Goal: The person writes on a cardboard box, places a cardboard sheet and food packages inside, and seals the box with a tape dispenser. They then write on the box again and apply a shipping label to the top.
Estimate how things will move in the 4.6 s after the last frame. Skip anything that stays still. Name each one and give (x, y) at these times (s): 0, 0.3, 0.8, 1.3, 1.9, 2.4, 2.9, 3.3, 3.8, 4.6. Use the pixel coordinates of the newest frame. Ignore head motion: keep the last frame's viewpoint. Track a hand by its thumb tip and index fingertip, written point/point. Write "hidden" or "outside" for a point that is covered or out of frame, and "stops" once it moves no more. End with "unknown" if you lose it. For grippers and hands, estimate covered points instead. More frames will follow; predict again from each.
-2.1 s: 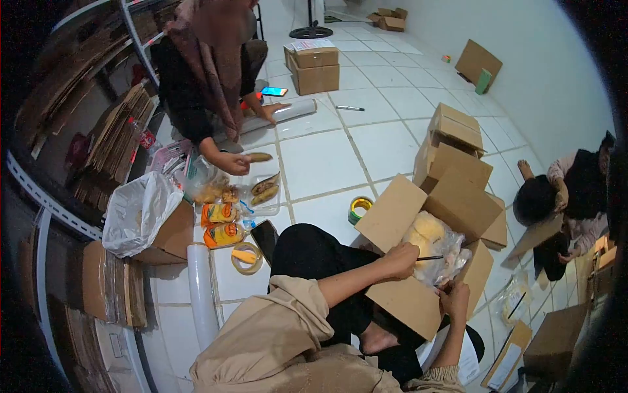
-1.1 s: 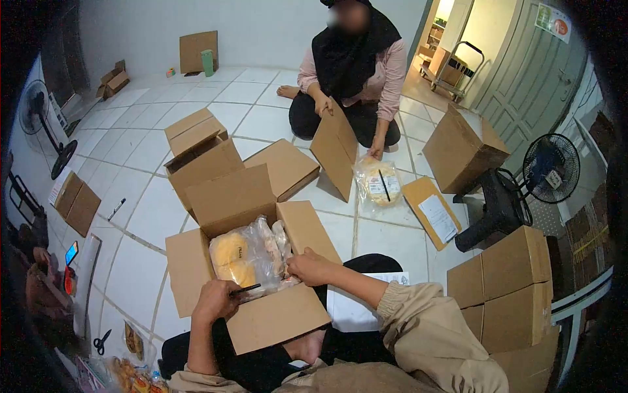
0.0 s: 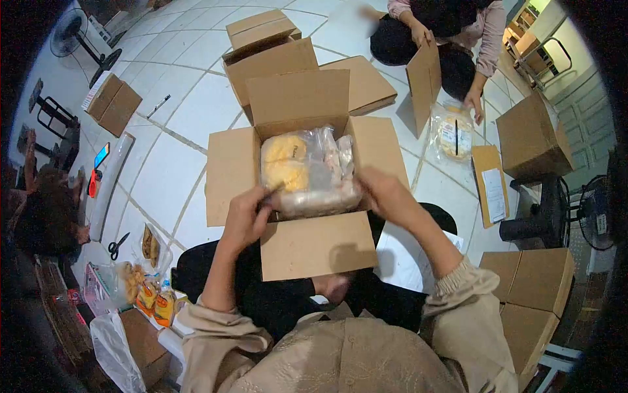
thin black pen: (273, 192) (267, 244) (266, 271) (287, 220) (289, 209) (292, 213) (293, 212) (296, 214) (298, 215) (304, 219)
clear pack of orange and mixed food: (316, 201) (318, 208) (324, 216) (326, 201) (317, 210) stops
clear pack of reddish meat: (345, 157) (345, 157) (345, 157) (345, 157) (346, 174) (345, 165) (346, 161) (346, 155) stops
left hand: (268, 201)/(270, 194) (270, 227)/(274, 221) (279, 257)/(277, 243) (282, 218)/(286, 203) (291, 216)/(289, 204) (290, 222)/(287, 210) (289, 223)/(288, 212) (288, 225)/(286, 217) (288, 225)/(285, 215) (288, 232)/(286, 221)
right hand: (363, 189)/(362, 182) (372, 221)/(368, 210) (376, 252)/(372, 242) (365, 203)/(361, 193) (341, 153)/(343, 147) (344, 155)/(345, 139) (348, 149)/(342, 136) (352, 127)/(344, 113) (359, 110)/(353, 98) (372, 122)/(376, 114)

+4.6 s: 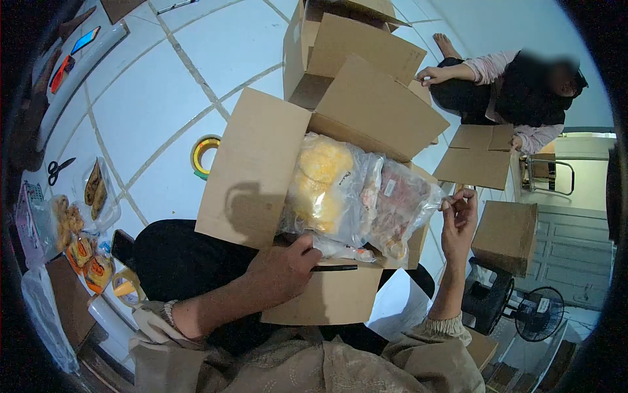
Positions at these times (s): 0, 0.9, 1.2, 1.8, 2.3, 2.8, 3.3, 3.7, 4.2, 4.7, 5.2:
thin black pen: (333, 268) (329, 265) (330, 266) (329, 266) (327, 266) (318, 224) (334, 178) (338, 180) (321, 216) (332, 178) (332, 191)
clear pack of reddish meat: (402, 208) hidden hidden (383, 176) (392, 201) (405, 213) (426, 242) stops
clear pack of pale mixed food: (370, 196) (374, 198) (382, 207) (370, 205) (387, 202) stops
clear pack of yellow food: (324, 186) (324, 186) (324, 186) (324, 186) (324, 186) (327, 188) (340, 172) (335, 169) (332, 174) (337, 165) (336, 183)
left hand: (307, 274)/(309, 260) (308, 273)/(312, 257) (306, 273)/(311, 258) (305, 277)/(315, 258) (308, 272)/(313, 258) (294, 239)/(302, 222) (313, 189)/(323, 178) (319, 201)/(322, 192) (296, 208)/(301, 203) (302, 173)/(313, 167) (298, 211)/(304, 203)
right hand: (446, 200)/(454, 197) (370, 182)/(391, 172) (397, 190)/(417, 182) (378, 181)/(398, 172) (393, 210)/(405, 199) (389, 220)/(396, 204) (391, 247)/(394, 241) (347, 227)/(344, 225) (364, 220)/(362, 214) (379, 196)/(377, 191) (370, 223)/(368, 218)

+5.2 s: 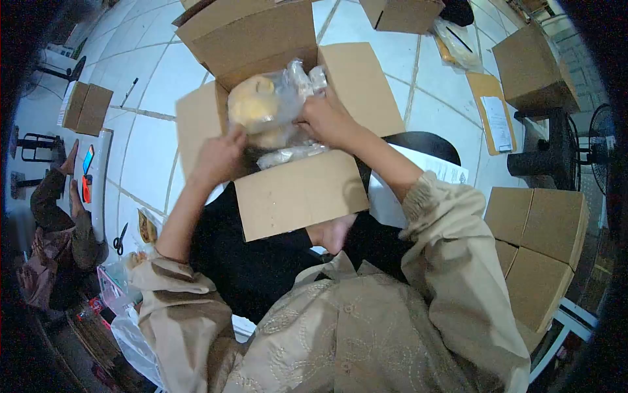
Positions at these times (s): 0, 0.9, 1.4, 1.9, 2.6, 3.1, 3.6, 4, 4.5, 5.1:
cardboard box: (285, 128) (285, 128) (285, 128) (280, 116) (278, 117) (285, 131) (278, 107) stops
thin black pen: (246, 112) (261, 127) (255, 127) (209, 156) (204, 90) (266, 88) (225, 79) (210, 123) (200, 161) (200, 161)
green and yellow tape dispenser: (196, 154) (196, 154) (196, 154) (196, 154) (196, 154) (196, 154) (196, 154) (196, 154) (201, 130) (227, 97)
left hand: (234, 141)/(238, 134) (250, 146)/(241, 118) (247, 154)/(239, 138) (216, 160)/(206, 156) (215, 90)/(212, 86) (255, 96)/(249, 92) (234, 97)/(239, 97) (236, 163)/(230, 165) (197, 139)/(189, 134) (223, 87)/(210, 108)
right hand: (298, 113)/(299, 111) (295, 126)/(287, 117) (305, 142)/(297, 123) (375, 104)/(383, 86) (278, 138)/(274, 109) (279, 175)/(266, 143) (277, 126)/(264, 99) (273, 122)/(267, 89) (276, 113)/(274, 83) (273, 69)/(262, 79)

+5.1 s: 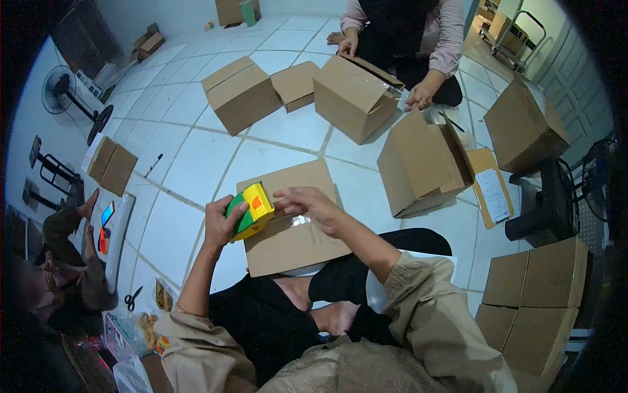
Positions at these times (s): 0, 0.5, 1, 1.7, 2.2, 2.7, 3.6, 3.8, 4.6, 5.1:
green and yellow tape dispenser: (249, 211) (248, 209) (255, 209) (294, 209) (283, 211) (224, 218) (206, 230) (204, 228) (233, 322) (263, 306)
left hand: (245, 202)/(235, 216) (246, 201)/(236, 215) (255, 202)/(241, 215) (296, 207)/(267, 210) (292, 208)/(264, 212) (234, 220)/(211, 225) (215, 224)/(203, 221) (209, 226)/(193, 232) (233, 320)/(212, 321) (260, 310)/(234, 308)
right hand: (287, 191)/(277, 196) (276, 194)/(269, 194) (287, 191)/(285, 192) (347, 198)/(347, 203) (333, 202)/(336, 180) (315, 240)/(315, 186) (236, 256)/(240, 231) (235, 257)/(246, 242) (266, 303)/(253, 299) (292, 280)/(288, 280)

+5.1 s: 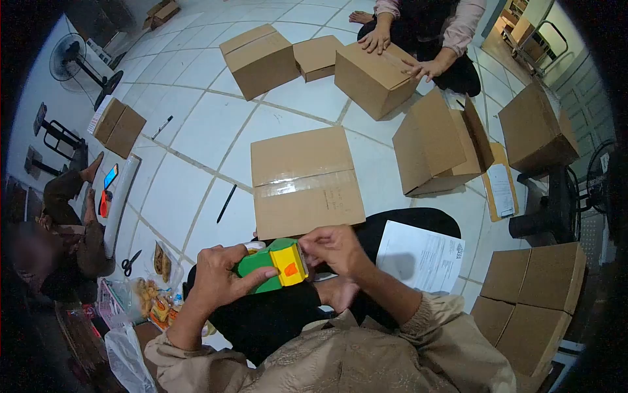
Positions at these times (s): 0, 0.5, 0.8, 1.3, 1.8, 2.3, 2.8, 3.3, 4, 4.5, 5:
cardboard box: (306, 183) (306, 183) (306, 183) (306, 183) (306, 183) (306, 183) (313, 181) (314, 180) (299, 185) (294, 187) (296, 171)
green and yellow tape dispenser: (273, 267) (198, 197) (240, 194) (258, 177) (227, 155) (215, 164) stops
left hand: (270, 271)/(241, 269) (199, 199)/(176, 198) (241, 189)/(219, 188) (245, 174)/(237, 163) (224, 162)/(217, 161) (219, 177)/(210, 166) (193, 276)/(187, 274) (190, 278)/(187, 275) (197, 265)/(195, 261) (179, 158)/(170, 152) (166, 132)/(160, 125)
right hand: (305, 243)/(300, 243) (377, 154)/(378, 158) (354, 170)/(354, 173) (337, 160)/(342, 135) (235, 213)/(254, 194) (251, 217)/(247, 189) (338, 177)/(357, 155) (343, 168)/(362, 176) (314, 160)/(329, 138) (306, 131)/(319, 133) (312, 128)/(325, 131)

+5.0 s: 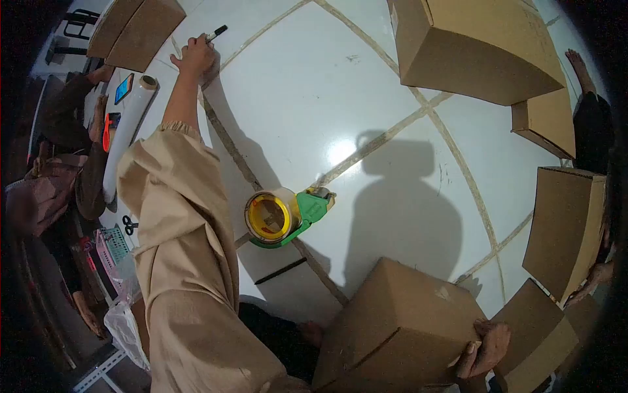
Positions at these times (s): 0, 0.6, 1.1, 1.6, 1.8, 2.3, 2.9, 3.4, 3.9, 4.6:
cardboard box: (404, 334) (407, 357) stops
white marker with black cap: (208, 37) outside outside outside outside outside outside stops
left hand: (209, 50)/(202, 34) outside/(235, 360) outside outside outside outside outside outside stops
right hand: (471, 342)/(480, 331) outside outside outside outside outside outside stops

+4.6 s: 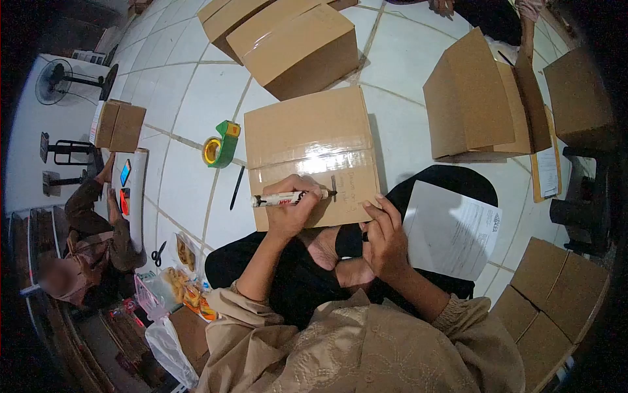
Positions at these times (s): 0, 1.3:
white marker with black cap: (290, 197) (308, 284)
left hand: (317, 189)/(314, 191) (341, 270)/(318, 283)
right hand: (367, 233)/(370, 227) (359, 312)/(355, 295)

